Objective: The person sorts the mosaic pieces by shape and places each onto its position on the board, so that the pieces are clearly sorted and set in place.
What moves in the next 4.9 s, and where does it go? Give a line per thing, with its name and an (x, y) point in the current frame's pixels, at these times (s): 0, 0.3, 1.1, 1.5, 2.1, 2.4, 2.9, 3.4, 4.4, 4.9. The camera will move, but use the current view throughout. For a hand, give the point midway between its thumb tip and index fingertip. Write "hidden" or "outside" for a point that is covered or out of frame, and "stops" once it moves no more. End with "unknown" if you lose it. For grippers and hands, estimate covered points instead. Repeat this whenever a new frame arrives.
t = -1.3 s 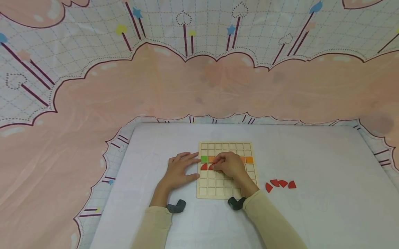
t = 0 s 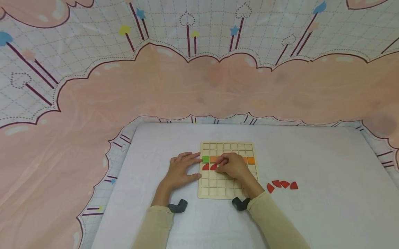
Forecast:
red quarter-circle mosaic piece: (271, 188) (271, 188) (271, 188) (271, 188) (268, 186) (268, 185) (264, 174) (239, 166) (221, 167) (221, 167)
right hand: (212, 167) (218, 168) (256, 176) (264, 185) (264, 186) (264, 185) (260, 175) (236, 167) (218, 168) (218, 168)

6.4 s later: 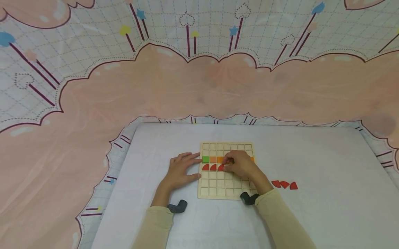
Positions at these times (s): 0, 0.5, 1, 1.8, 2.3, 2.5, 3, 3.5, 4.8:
red quarter-circle mosaic piece: (294, 186) (294, 186) (294, 186) (294, 186) (291, 182) (290, 181) (289, 178) (279, 169) (228, 167)
right hand: (219, 166) (233, 165) (255, 168) (281, 177) (283, 180) (282, 178) (283, 179) (271, 173) (224, 166)

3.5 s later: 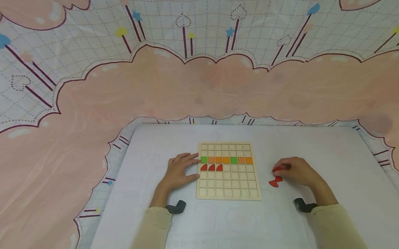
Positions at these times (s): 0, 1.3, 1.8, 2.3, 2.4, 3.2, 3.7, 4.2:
red quarter-circle mosaic piece: (277, 169) (226, 167) stops
right hand: (269, 172) (222, 166) (223, 167) (224, 168) (224, 168) (247, 163) (267, 173) (271, 175)

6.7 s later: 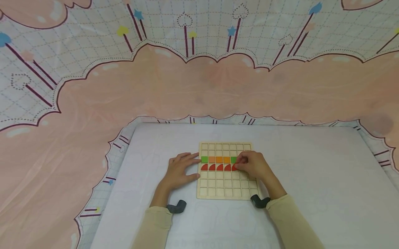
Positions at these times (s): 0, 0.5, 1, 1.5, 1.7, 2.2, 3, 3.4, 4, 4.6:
red quarter-circle mosaic piece: (274, 183) (274, 183) (274, 183) (274, 183) (274, 183) (274, 183) (272, 178) (267, 169) (249, 167) (242, 168)
right hand: (232, 165) (233, 166) (233, 168) (234, 167) (239, 166) (260, 177) (267, 180) (260, 171) (246, 165) (240, 165)

